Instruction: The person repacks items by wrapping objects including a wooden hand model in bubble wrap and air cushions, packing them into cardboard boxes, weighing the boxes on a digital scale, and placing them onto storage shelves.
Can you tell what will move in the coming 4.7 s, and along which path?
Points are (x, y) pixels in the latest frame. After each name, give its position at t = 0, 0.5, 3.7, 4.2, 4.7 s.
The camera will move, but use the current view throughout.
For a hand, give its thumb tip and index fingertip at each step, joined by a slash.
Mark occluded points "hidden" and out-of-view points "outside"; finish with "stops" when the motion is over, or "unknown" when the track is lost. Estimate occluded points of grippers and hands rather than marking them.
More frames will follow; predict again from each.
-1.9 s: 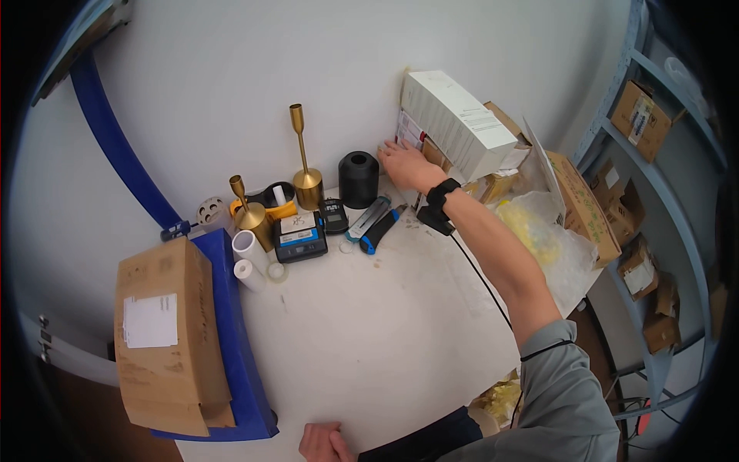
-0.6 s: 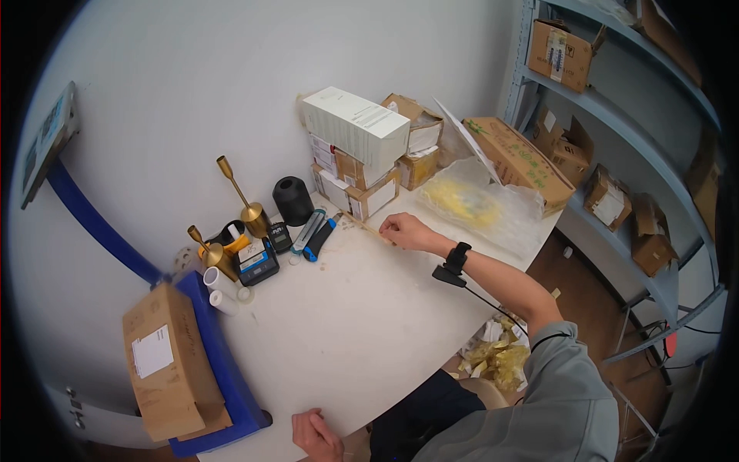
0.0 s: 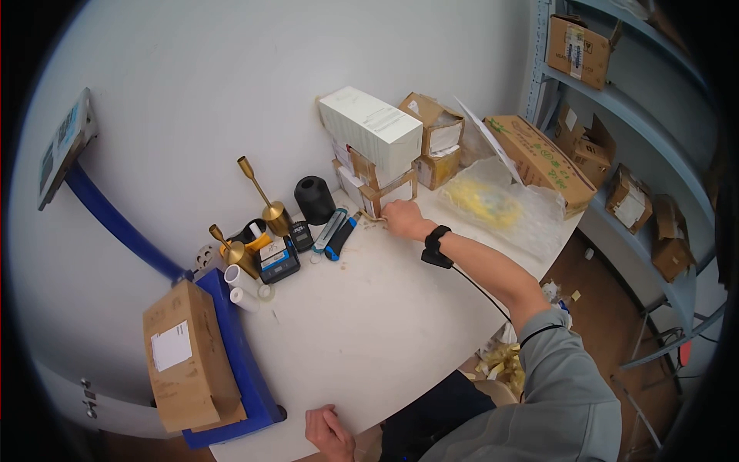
thin tan strip: (374, 219) (379, 223) (395, 216) stops
right hand: (392, 222)/(389, 220) (385, 238)/(398, 227) unknown

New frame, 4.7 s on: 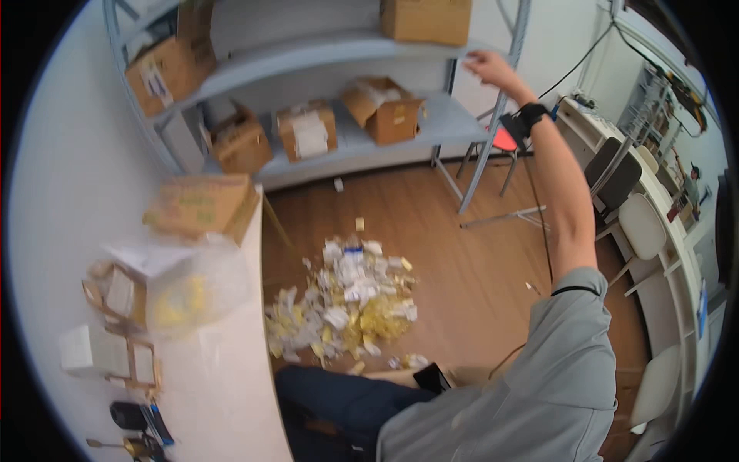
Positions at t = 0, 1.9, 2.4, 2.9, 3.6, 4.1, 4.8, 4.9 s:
SF Express cardboard box: (427, 20) hidden hidden hidden (75, 269) outside outside outside

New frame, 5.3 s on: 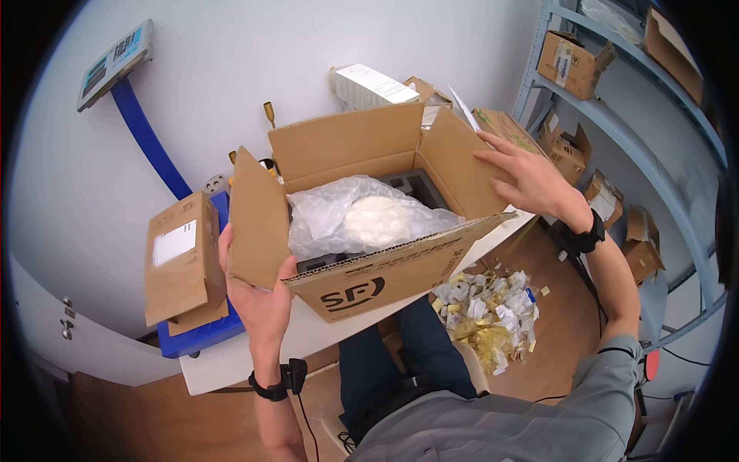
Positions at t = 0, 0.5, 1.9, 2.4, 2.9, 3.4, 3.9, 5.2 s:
SF Express cardboard box: (364, 225) (375, 203) (346, 235) (357, 227) (364, 226) (383, 242) (415, 260) (380, 338)
white round object in large air-cushion wrap: (369, 219) (369, 219) (369, 219) (369, 219) (369, 219) (391, 244) hidden hidden
left hand: (289, 259)/(242, 227) (300, 269)/(252, 241) (322, 313)/(264, 264) (314, 304)/(268, 261) (333, 302)/(274, 240) (320, 365)/(249, 359) (261, 351)/(285, 302) (271, 328)/(296, 328)
right hand: (499, 181)/(483, 156) (495, 197)/(481, 178) (377, 207)/(373, 182) (377, 215)/(364, 189) (383, 214)/(371, 182) (398, 226)/(387, 193) unknown

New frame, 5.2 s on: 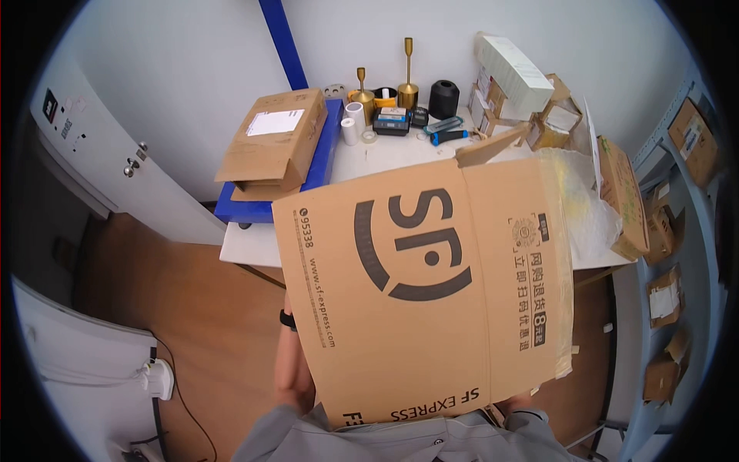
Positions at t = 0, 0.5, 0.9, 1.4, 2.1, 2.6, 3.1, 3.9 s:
SF Express cardboard box: (421, 283) (409, 293) (408, 287) (411, 288) (412, 291) (405, 294) (424, 291) (425, 300)
left hand: (330, 223)/(352, 234) (350, 259)/(369, 269) (341, 266)/(360, 276) (337, 272)/(353, 281) (295, 275)/(312, 281) (308, 274)/(325, 282) (319, 248)/(334, 257) (308, 229)/(330, 239)

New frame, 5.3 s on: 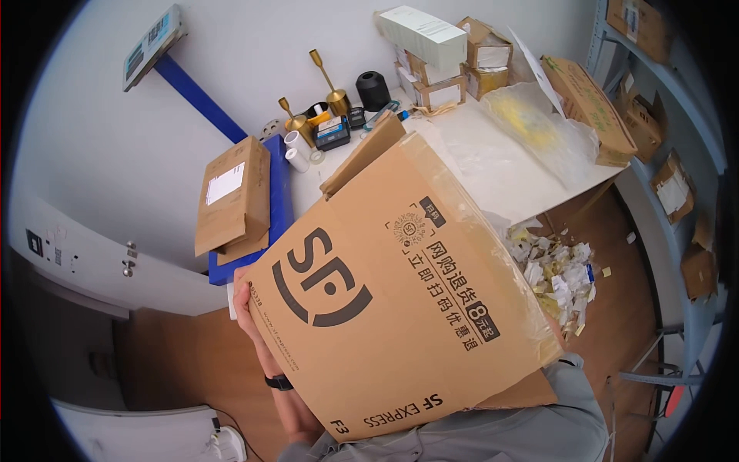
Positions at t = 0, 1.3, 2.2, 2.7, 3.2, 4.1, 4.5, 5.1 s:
SF Express cardboard box: (393, 300) (394, 282) (384, 275) (385, 270) (386, 268) (369, 283) (352, 300) (342, 305)
white round object in large air-cushion wrap: hidden hidden (467, 162) (447, 122) (463, 118) stops
left hand: (240, 284)/(253, 274) (251, 264)/(267, 253) (235, 278)/(245, 259) (236, 271)/(246, 260) (241, 267)/(257, 255) (239, 283)/(253, 268) stops

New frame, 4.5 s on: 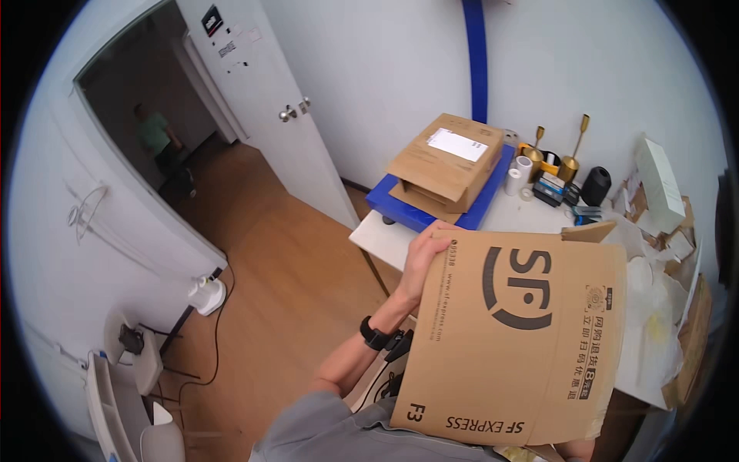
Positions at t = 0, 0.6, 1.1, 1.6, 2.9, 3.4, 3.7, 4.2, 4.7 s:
SF Express cardboard box: (514, 335) (510, 333) (504, 336) (516, 334) (525, 293) (485, 314) (481, 309) (474, 309) (466, 318)
white round object in small clear wrap: hidden hidden hidden hidden hidden (563, 287) (600, 251) stops
left hand: (442, 238)/(459, 235) (443, 236)/(458, 236) (431, 229)/(449, 234) (407, 224)/(443, 234) (517, 112)/(547, 118) (470, 220)/(494, 224) (456, 221)/(480, 224) (400, 218)/(423, 217) (347, 233)/(369, 228)
right hand: (529, 373)/(521, 365) (499, 359)/(491, 350) (502, 372)/(497, 361) (471, 396)/(471, 384) (595, 239)/(597, 227) (558, 306)/(561, 296) (609, 252)/(613, 247) (616, 237)/(626, 235) (545, 380)/(527, 359)

